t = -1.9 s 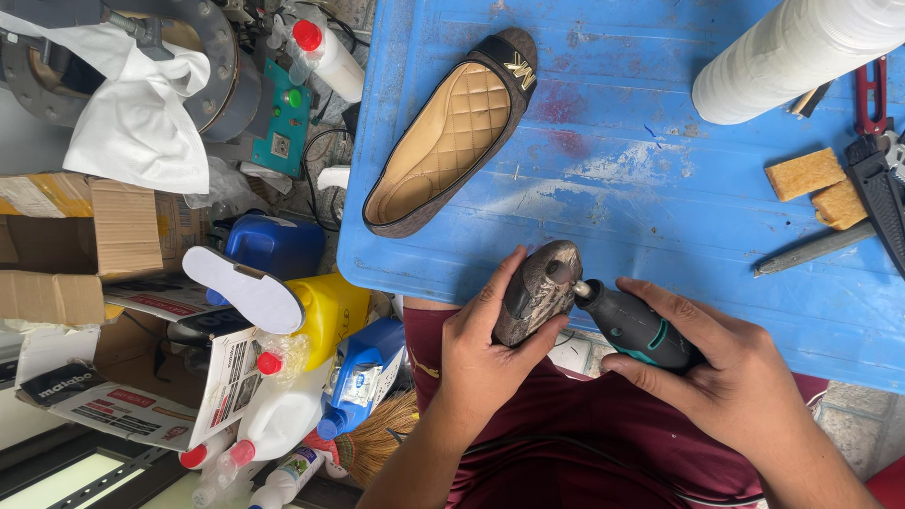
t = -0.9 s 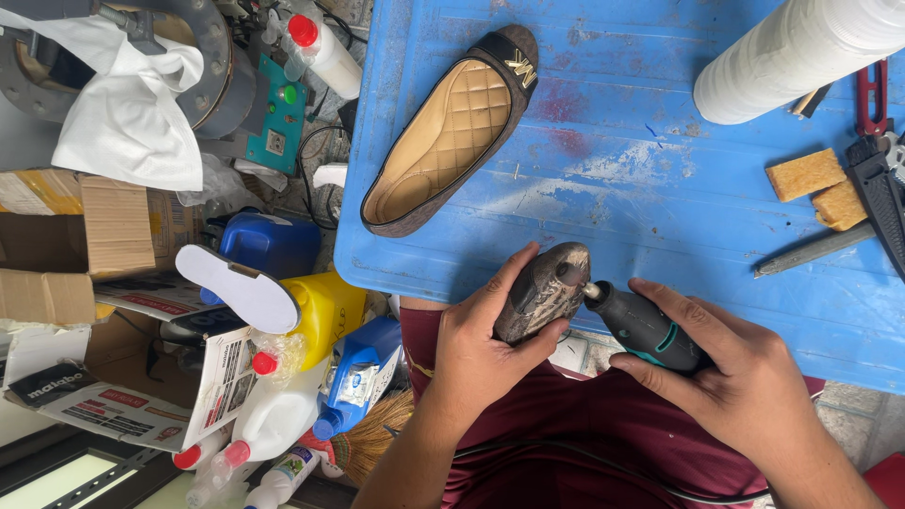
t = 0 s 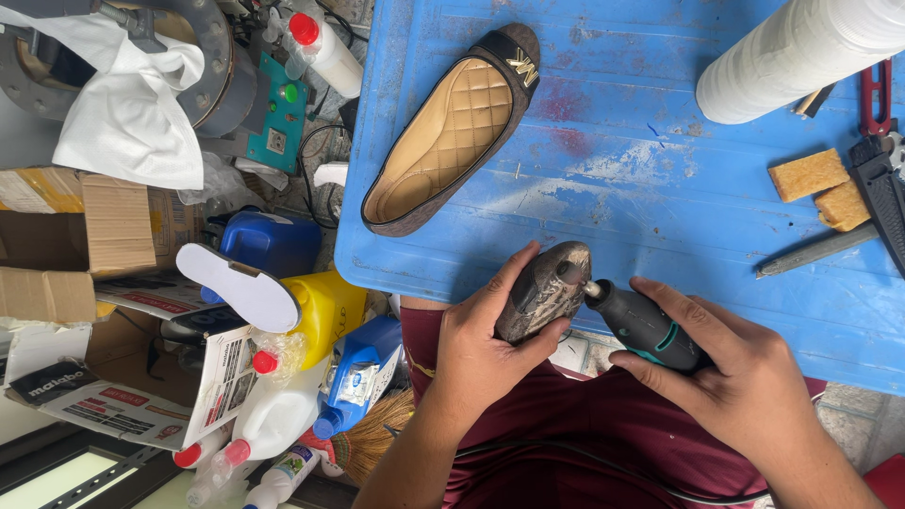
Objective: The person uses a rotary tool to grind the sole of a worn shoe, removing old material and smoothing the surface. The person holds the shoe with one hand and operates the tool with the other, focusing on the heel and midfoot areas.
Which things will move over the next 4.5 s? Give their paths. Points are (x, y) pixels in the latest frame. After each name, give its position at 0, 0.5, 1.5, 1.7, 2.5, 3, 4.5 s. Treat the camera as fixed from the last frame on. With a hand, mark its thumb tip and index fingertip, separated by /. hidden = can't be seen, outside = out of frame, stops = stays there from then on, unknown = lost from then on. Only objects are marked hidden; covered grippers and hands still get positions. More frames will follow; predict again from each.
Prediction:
black and teal rotary tool: (652, 329) (641, 339) (643, 333) (638, 336) (640, 324) (638, 330) (713, 318)
left hand: (569, 325)/(533, 245) (567, 321)/(531, 242) (569, 323)/(530, 242) (567, 321)/(529, 241) (571, 326)/(529, 229) (571, 315)/(520, 226) (558, 253)/(564, 186)
right hand: (619, 362)/(642, 279) (613, 376)/(630, 290) (611, 372)/(629, 284) (610, 374)/(626, 289) (609, 357)/(630, 274) (608, 362)/(626, 280) (677, 351)/(713, 276)

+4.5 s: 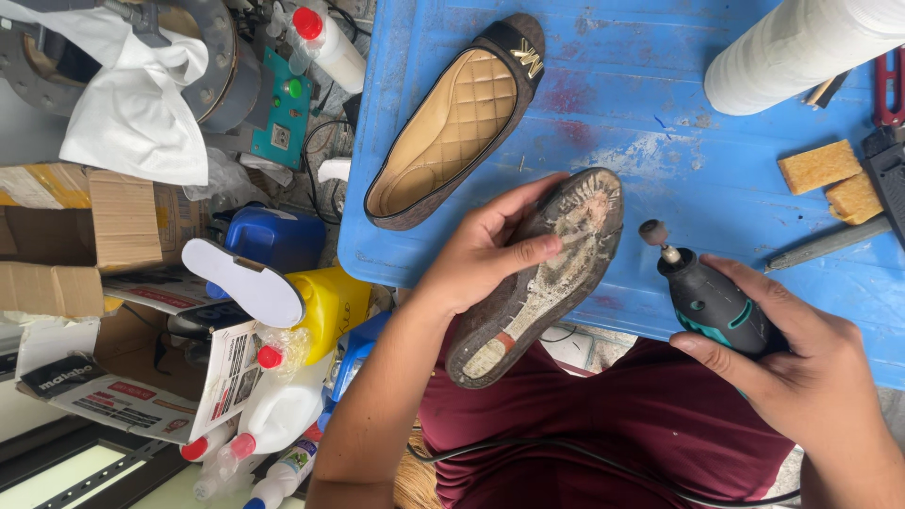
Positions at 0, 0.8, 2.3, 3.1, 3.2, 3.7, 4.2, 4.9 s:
black and teal rotary tool: (718, 308) (689, 289) (671, 286) (672, 287) (676, 285) (670, 286) (663, 294) (666, 287)
left hand: (560, 244)/(565, 176) (563, 211)/(586, 179) stops
right hand: (682, 342)/(718, 265) (657, 325)/(682, 245) (635, 317)/(664, 240) (639, 319)/(666, 242) (641, 318)/(670, 239) (636, 321)/(663, 244) (629, 322)/(656, 251) (631, 318)/(661, 242)

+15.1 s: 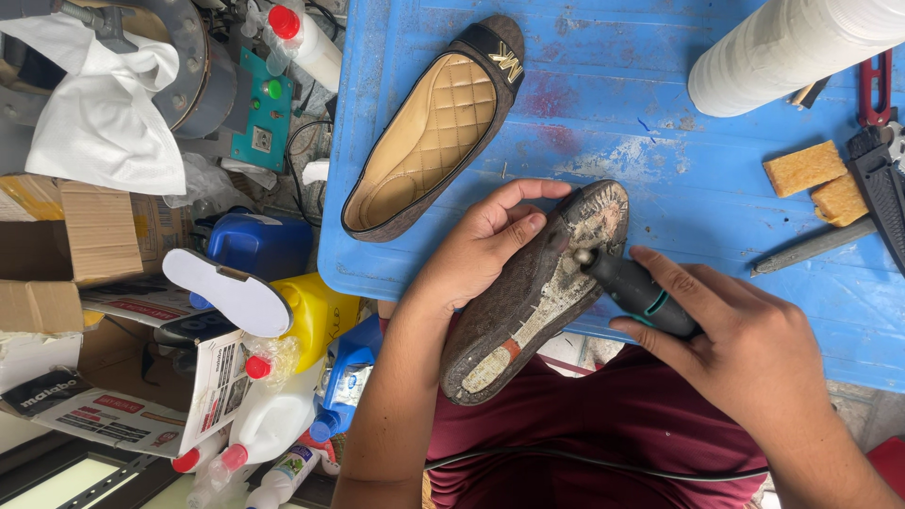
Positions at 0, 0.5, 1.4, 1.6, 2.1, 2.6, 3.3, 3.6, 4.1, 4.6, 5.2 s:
brown flat shoe with stripped sole: (536, 291) (535, 292) (544, 292) (559, 285) (552, 286) (553, 288) (554, 284) (554, 284) (555, 283) (554, 283) (561, 277)
black and teal rotary tool: (648, 297) (642, 303) (705, 350) (714, 341) (699, 324) (697, 320) (678, 333) (681, 328) (689, 330) (729, 340) (757, 341)
left hand: (547, 219)/(569, 191) (546, 220)/(568, 192) (570, 295)/(619, 201) (579, 295)/(635, 192) (578, 230)/(615, 197) (579, 233)/(615, 199) (579, 227)/(613, 196) (577, 228)/(614, 197) (579, 226)/(615, 195) (582, 229)/(613, 189) (570, 231)/(587, 174)
right hand: (620, 329)/(643, 255) (616, 335)/(639, 256) (692, 381)/(698, 305) (690, 376)/(702, 292) (677, 364)/(687, 271) (677, 362)/(689, 271) (657, 374)/(661, 282) (665, 372)/(673, 280) (668, 373)/(674, 280) (718, 370)/(726, 280) (762, 371)/(748, 276)

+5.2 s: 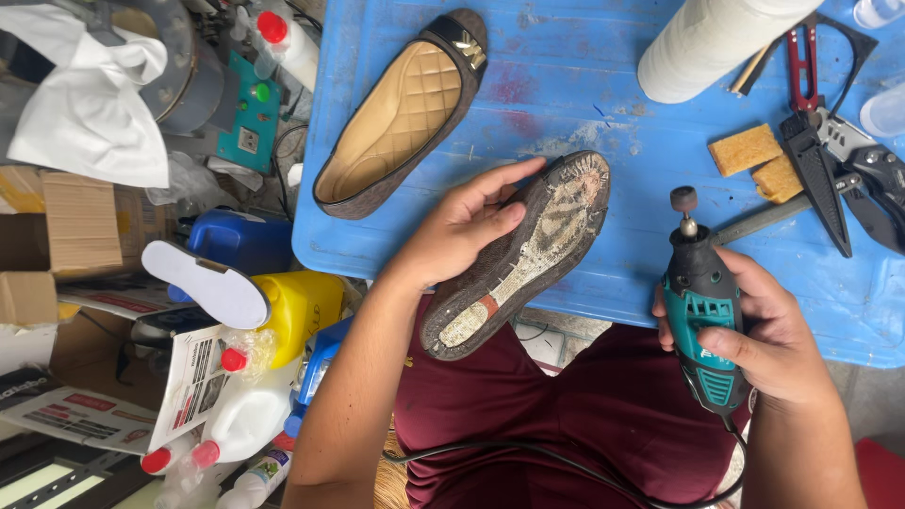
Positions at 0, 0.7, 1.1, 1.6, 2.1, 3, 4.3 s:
brown flat shoe with stripped sole: (520, 257) (526, 260) (527, 260) (523, 257) (522, 255) (528, 254) (524, 238)
black and teal rotary tool: (703, 314) (653, 303) (646, 292) (633, 294) (621, 318) (608, 336) (609, 322)
left hand: (526, 212)/(543, 161) (524, 216)/(534, 173) (522, 212)/(537, 178) (518, 208)/(532, 175) (516, 205)/(530, 174) (515, 204)/(529, 174) (498, 190)/(499, 181)
right hand: (708, 341)/(694, 254) (632, 349)/(637, 264) (627, 334)/(627, 248) (618, 335)/(610, 253) (607, 354)/(596, 269) (592, 373)/(583, 285) (598, 359)/(593, 275)

